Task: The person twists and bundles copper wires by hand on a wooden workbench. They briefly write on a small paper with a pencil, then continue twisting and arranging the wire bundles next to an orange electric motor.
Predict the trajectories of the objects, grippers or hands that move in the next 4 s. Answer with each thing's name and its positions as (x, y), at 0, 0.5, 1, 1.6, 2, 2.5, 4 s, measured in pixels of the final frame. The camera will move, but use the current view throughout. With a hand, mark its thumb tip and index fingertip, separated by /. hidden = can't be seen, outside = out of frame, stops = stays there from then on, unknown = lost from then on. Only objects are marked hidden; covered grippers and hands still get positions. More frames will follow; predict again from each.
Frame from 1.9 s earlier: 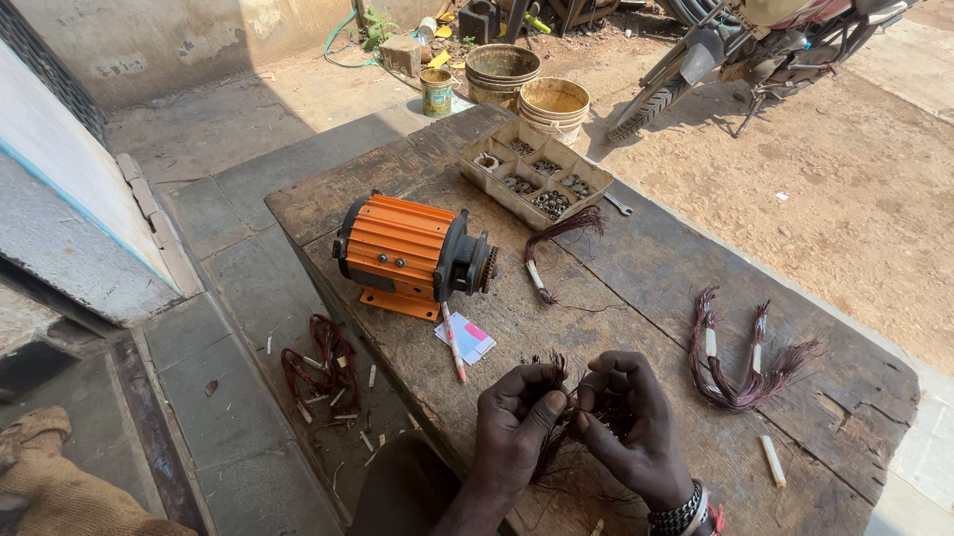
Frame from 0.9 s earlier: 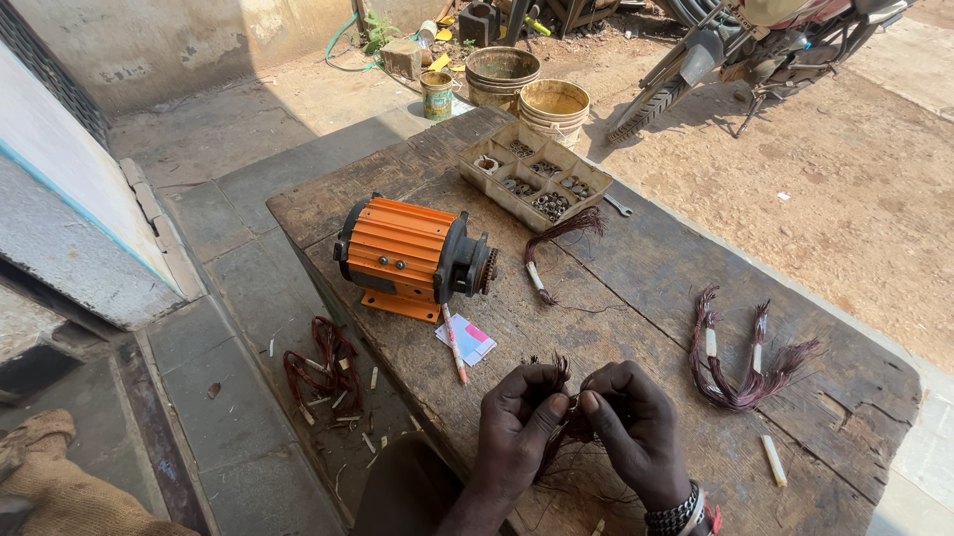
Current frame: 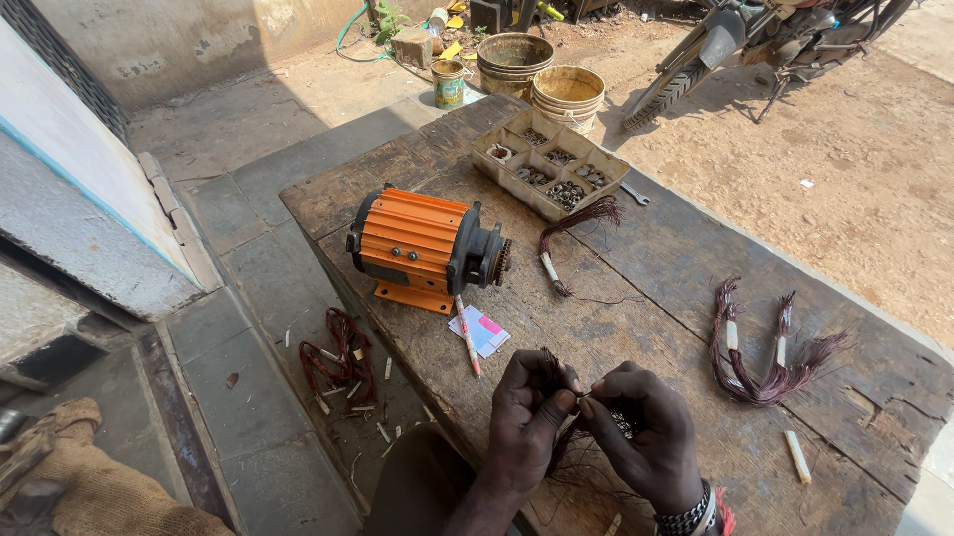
left hand: (573, 390)/(561, 374) (572, 389)/(561, 372) (572, 391)/(561, 374) (571, 387)/(558, 369) (573, 387)/(569, 377) (567, 383)/(568, 374) (577, 393)/(542, 401)
right hand: (585, 406)/(599, 393) (581, 404)/(591, 391) (585, 404)/(591, 396) (586, 401)/(603, 373) (584, 400)/(607, 406) (589, 403)/(595, 398) (589, 415)/(607, 367)

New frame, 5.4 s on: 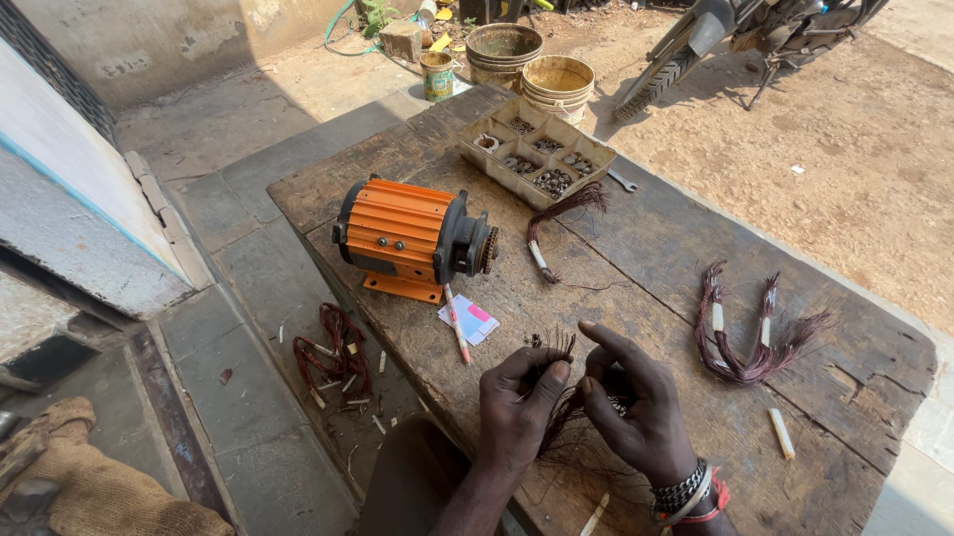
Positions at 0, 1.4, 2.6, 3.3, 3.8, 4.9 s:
left hand: (562, 367)/(566, 364) (560, 369)/(567, 360) (563, 370)/(568, 368) (563, 365)/(564, 362) (561, 366)/(565, 365) (555, 366)/(543, 364)
right hand: (589, 382)/(585, 323) (585, 382)/(581, 333) (576, 384)/(589, 370) (585, 382)/(578, 358) (583, 376)/(587, 373) (578, 377)/(581, 374)

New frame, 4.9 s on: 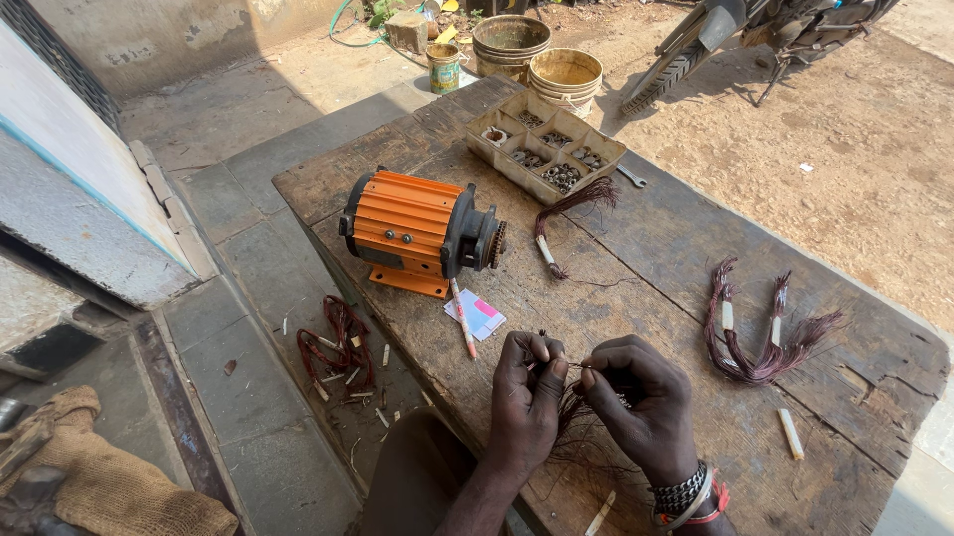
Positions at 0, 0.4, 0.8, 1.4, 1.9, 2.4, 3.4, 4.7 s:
left hand: (562, 362)/(551, 359) (567, 362)/(555, 359) (577, 364)/(578, 363) (563, 360)/(569, 366) (560, 359)/(570, 366) (562, 360)/(571, 370) (568, 363)/(577, 366) (575, 359)/(572, 360)
right hand: (586, 374)/(589, 370) (590, 372)/(593, 370) (591, 370)/(593, 369) (586, 372)/(587, 366) (585, 370)/(586, 365) (593, 372)/(594, 375) (583, 378)/(588, 358) (588, 371)/(591, 345)

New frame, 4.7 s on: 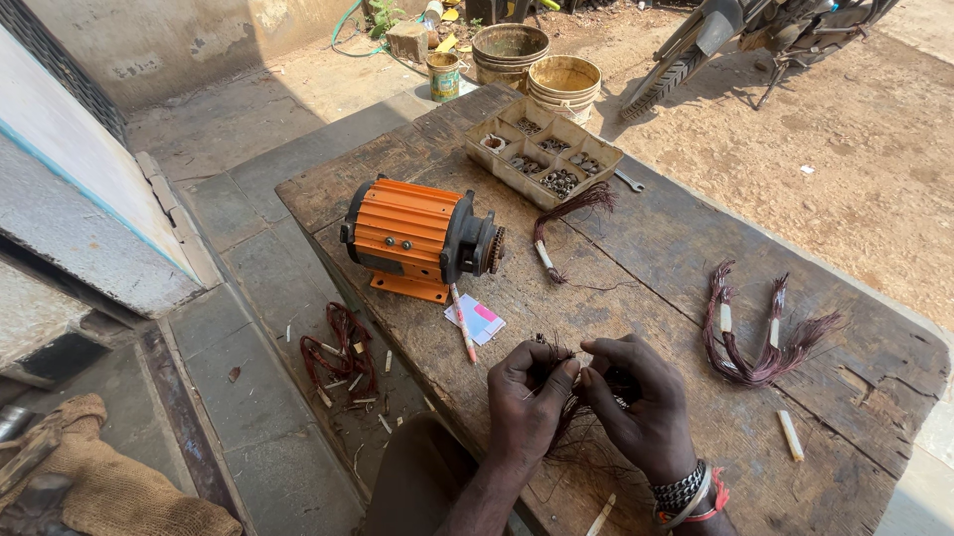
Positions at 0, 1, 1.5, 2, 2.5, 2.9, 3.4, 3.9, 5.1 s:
right hand: (586, 374)/(588, 348) (584, 375)/(583, 349) (588, 375)/(590, 351) (586, 375)/(578, 349) (590, 377)/(596, 349) (586, 376)/(587, 359) (587, 378)/(580, 356) (589, 377)/(604, 357) (588, 378)/(597, 376)

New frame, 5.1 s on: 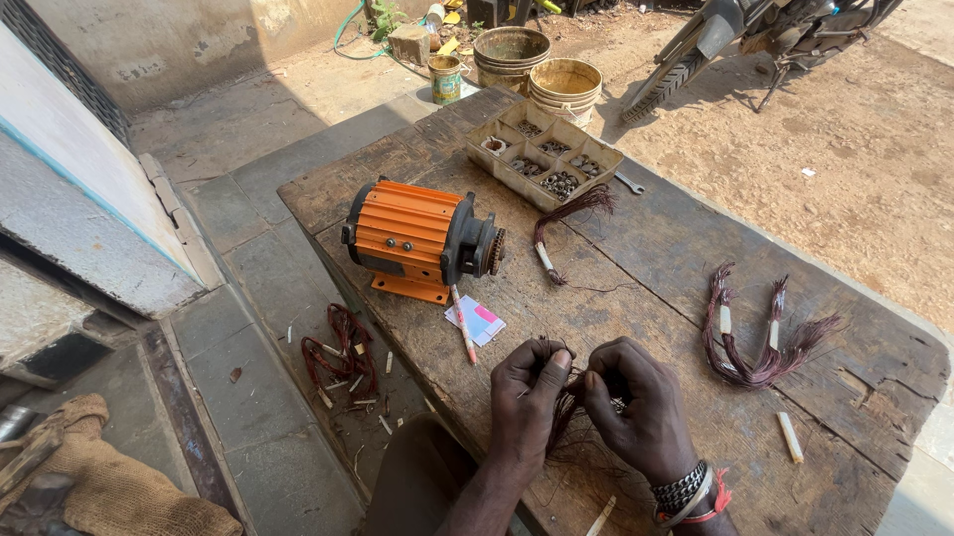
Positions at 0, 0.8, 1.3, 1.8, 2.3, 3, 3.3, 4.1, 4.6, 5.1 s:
left hand: (563, 352)/(569, 360) (567, 358)/(573, 364) (551, 353)/(560, 362) (573, 365)/(578, 367) (577, 366)/(576, 366) (571, 364)/(578, 365) (569, 364)/(573, 366) (573, 365)/(577, 367) stops
right hand: (588, 379)/(597, 376) (577, 382)/(588, 354) (593, 388)/(597, 384) (601, 379)/(587, 367) (588, 379)/(591, 376) (593, 376)/(590, 381) (589, 378)/(585, 371) (585, 380)/(587, 377) (587, 383)/(586, 372) (603, 386)/(600, 350)

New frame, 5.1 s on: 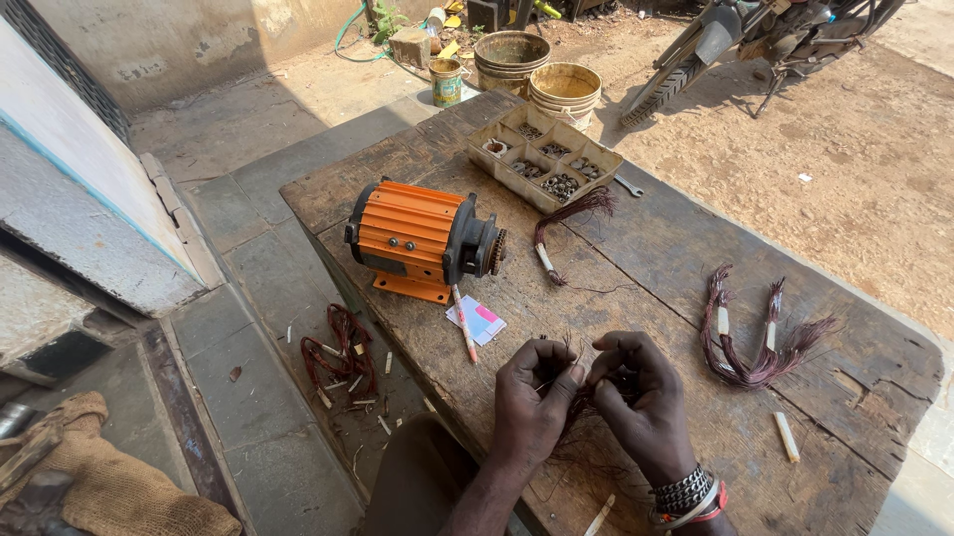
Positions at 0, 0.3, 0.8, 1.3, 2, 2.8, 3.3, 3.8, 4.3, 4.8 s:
right hand: (602, 385)/(599, 350) (590, 369)/(589, 360) (590, 368)/(593, 362) (594, 375)/(607, 367) (593, 370)/(598, 354) (603, 357)/(597, 369) (591, 376)/(600, 327) (591, 375)/(604, 364) (592, 374)/(601, 340) (589, 375)/(597, 334)

